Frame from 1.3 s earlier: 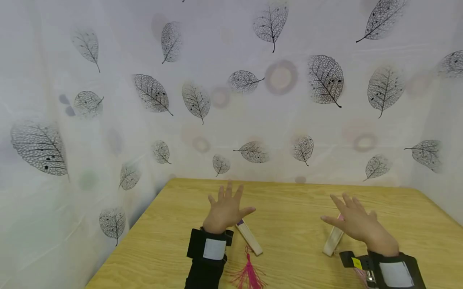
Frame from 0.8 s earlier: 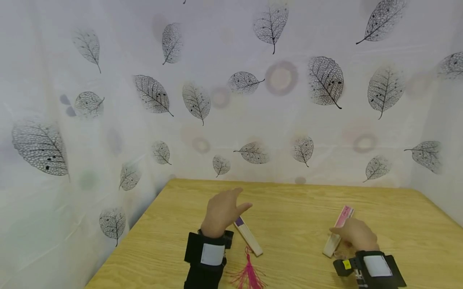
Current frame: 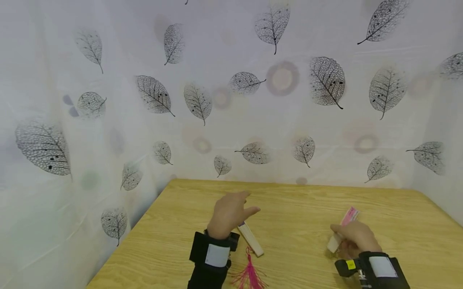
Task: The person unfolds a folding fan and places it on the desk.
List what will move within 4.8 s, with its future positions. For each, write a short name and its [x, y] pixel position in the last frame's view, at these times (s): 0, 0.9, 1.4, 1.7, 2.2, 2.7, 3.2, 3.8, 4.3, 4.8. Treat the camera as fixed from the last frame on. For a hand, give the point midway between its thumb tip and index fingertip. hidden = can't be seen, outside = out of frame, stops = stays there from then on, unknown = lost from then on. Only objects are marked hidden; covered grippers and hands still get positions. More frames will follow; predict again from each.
pink folding fan: [343, 229] [285, 198] [281, 194] [281, 196] [283, 196] [284, 194] [283, 193] stops
left hand: [255, 202] [288, 210] [284, 201] [282, 200] [281, 201] [281, 200] [280, 199] stops
right hand: [337, 236] [288, 222] [284, 209] [285, 211] [284, 210] [285, 209] [285, 208] [285, 207] [287, 206] [288, 204]

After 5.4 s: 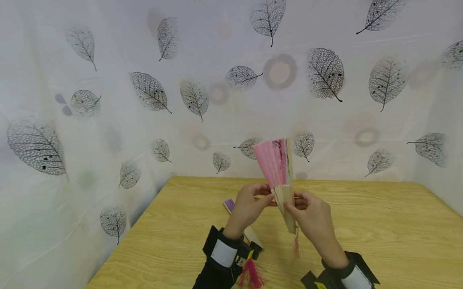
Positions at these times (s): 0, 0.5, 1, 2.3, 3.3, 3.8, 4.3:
pink folding fan: [282, 185] [280, 183] [281, 182] [281, 177] [284, 175] stops
left hand: [276, 193] [274, 192] [273, 191] [269, 188] [267, 187] stops
right hand: [288, 200] [288, 198] [290, 199] [292, 198] [297, 195] stops

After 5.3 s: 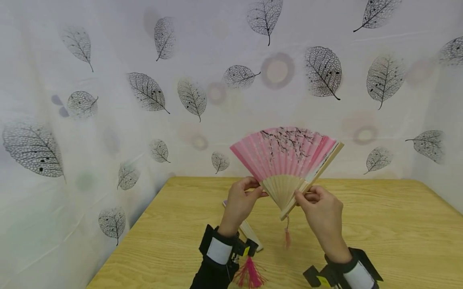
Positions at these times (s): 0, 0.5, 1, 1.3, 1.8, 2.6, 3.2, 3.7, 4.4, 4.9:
pink folding fan: [284, 171] [285, 170] [285, 167] [285, 166] [286, 165] [285, 163] [285, 160] [284, 157] [284, 155] [286, 153]
left hand: [264, 185] [264, 185] [263, 184] [262, 183] [261, 182] [258, 179] [257, 179] [254, 177] stops
right hand: [298, 193] [301, 192] [301, 191] [301, 190] [302, 191] [303, 191] [304, 190] [305, 189] stops

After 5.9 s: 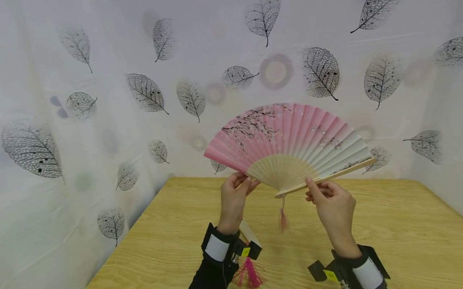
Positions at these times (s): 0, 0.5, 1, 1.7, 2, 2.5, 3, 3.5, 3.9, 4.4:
pink folding fan: [285, 149] [285, 149] [285, 148] [286, 146] [287, 147] [290, 148] [290, 147] [288, 145] [293, 147] [333, 163]
left hand: [251, 175] [251, 175] [250, 174] [251, 174] [252, 175] [254, 178] [254, 178] [252, 177] [258, 179] [301, 192]
right hand: [309, 185] [310, 185] [310, 184] [312, 184] [312, 183] [313, 181] [313, 182] [313, 182] [319, 182] [358, 186]

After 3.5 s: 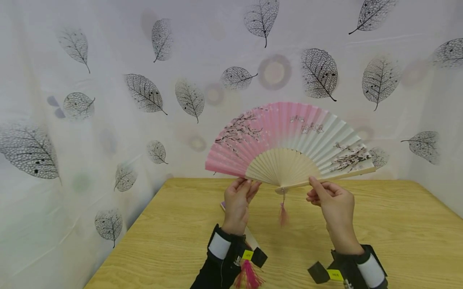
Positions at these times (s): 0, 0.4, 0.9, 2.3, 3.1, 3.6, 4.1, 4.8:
pink folding fan: [286, 146] [291, 148] [331, 164] [347, 213] [343, 211] stops
purple folding fan: [247, 233] [247, 233] [247, 233] [247, 233] [247, 233] [227, 225] [232, 188] [261, 169]
left hand: [250, 178] [257, 180] [299, 193] [313, 219] [228, 180] [227, 184] [250, 194] [264, 179]
right hand: [311, 183] [318, 183] [356, 187] unknown

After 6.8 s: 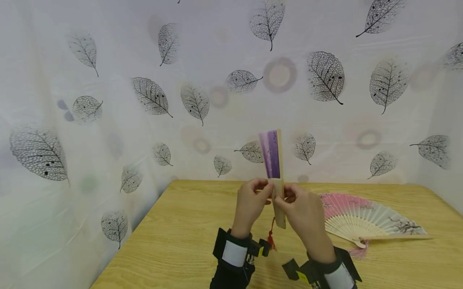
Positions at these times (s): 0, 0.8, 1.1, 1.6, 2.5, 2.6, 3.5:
right hand: [278, 194] [282, 192] [282, 192] [284, 191] [287, 190] stops

